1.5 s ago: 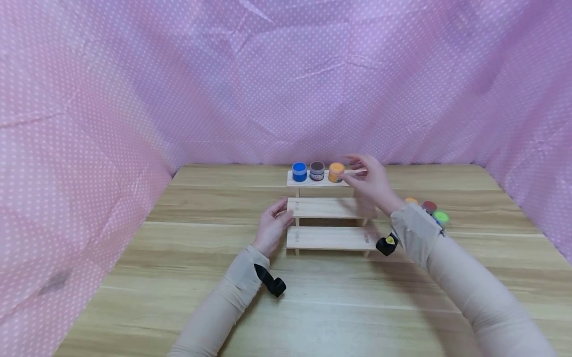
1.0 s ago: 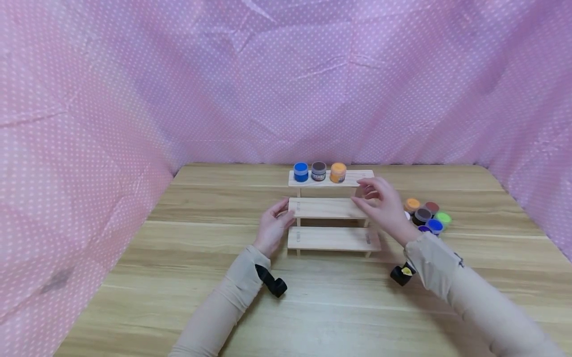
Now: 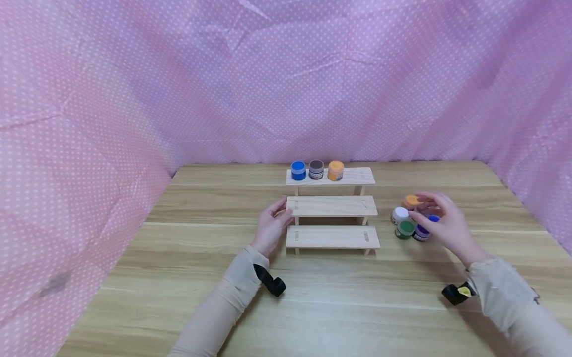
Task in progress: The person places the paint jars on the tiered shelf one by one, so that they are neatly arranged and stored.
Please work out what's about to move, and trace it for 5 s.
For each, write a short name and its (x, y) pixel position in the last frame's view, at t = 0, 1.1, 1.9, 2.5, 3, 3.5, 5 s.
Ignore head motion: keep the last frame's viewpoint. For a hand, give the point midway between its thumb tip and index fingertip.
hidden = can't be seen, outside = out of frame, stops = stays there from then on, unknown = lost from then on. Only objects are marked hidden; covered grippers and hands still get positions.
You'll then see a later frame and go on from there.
light green paint jar: (441, 217) (441, 217) (441, 217) (441, 218) (445, 219) (452, 223) (463, 217)
right hand: (415, 206) (448, 210) (440, 218) (441, 216) (442, 217) (450, 220) (463, 216)

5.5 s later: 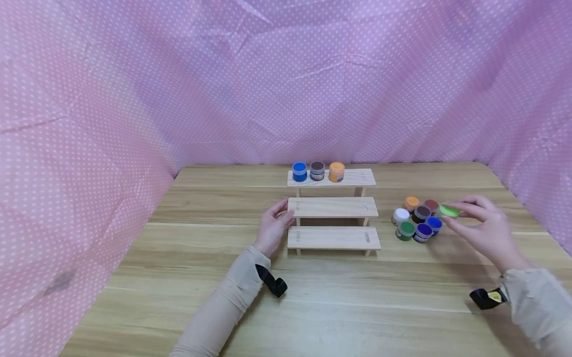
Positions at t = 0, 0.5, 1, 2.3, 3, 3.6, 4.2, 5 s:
light green paint jar: (448, 214) (424, 212) (405, 205) (368, 179) (359, 174) stops
right hand: (448, 217) (426, 214) (405, 209) (366, 177) (357, 170) (354, 171) (354, 169) (374, 184)

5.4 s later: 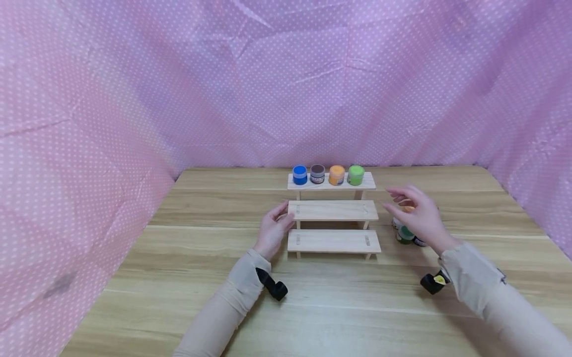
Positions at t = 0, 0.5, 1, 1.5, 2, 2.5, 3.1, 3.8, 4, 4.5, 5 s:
royal blue paint jar: (435, 228) (435, 228) (435, 228) (435, 228) (435, 229) (436, 230) (439, 230) (444, 220) (442, 214) (422, 208) (390, 208)
right hand: (387, 199) (416, 204) (430, 216) (434, 224) (430, 227) (434, 228) (437, 231) (445, 220) (446, 214) (422, 207) (386, 206)

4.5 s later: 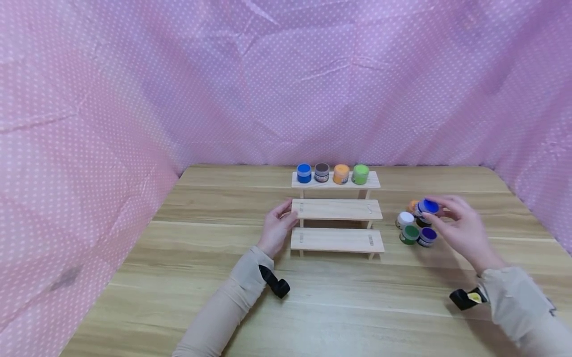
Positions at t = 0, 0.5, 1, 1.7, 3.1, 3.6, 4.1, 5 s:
royal blue paint jar: (427, 209) (395, 208) (354, 206) (321, 206) (306, 205) stops
right hand: (427, 207) (391, 206) (351, 204) (315, 204) (300, 204) (302, 201) (310, 200) (346, 228)

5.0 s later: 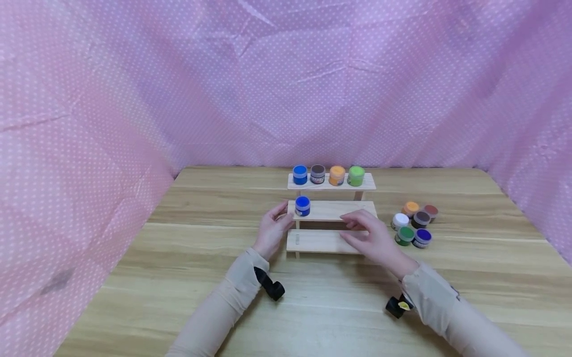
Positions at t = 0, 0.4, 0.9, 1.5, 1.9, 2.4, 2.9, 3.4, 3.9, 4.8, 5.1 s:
dark purple paint jar: (422, 238) (422, 238) (422, 238) (422, 238) (422, 238) (422, 238) (422, 238) (422, 238) (422, 239) (424, 228) (411, 223)
right hand: (341, 229) (362, 234) (395, 231) (421, 232) (424, 234) (422, 237) (421, 240) (420, 239) (419, 240) (422, 229) (410, 225)

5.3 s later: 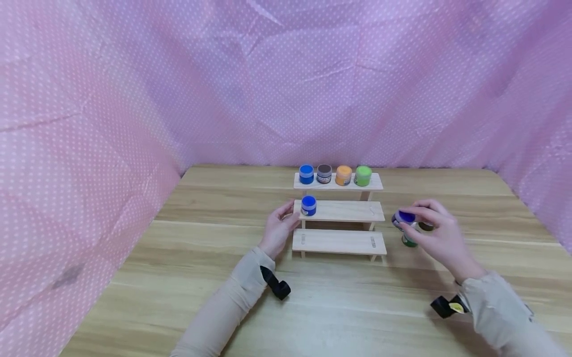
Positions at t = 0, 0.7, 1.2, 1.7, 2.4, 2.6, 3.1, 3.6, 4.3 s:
dark purple paint jar: (404, 218) (360, 209) (339, 206) (329, 207) stops
right hand: (404, 221) (358, 209) (335, 207) (325, 208) (320, 208) (320, 207) (320, 206) (336, 217) (359, 228)

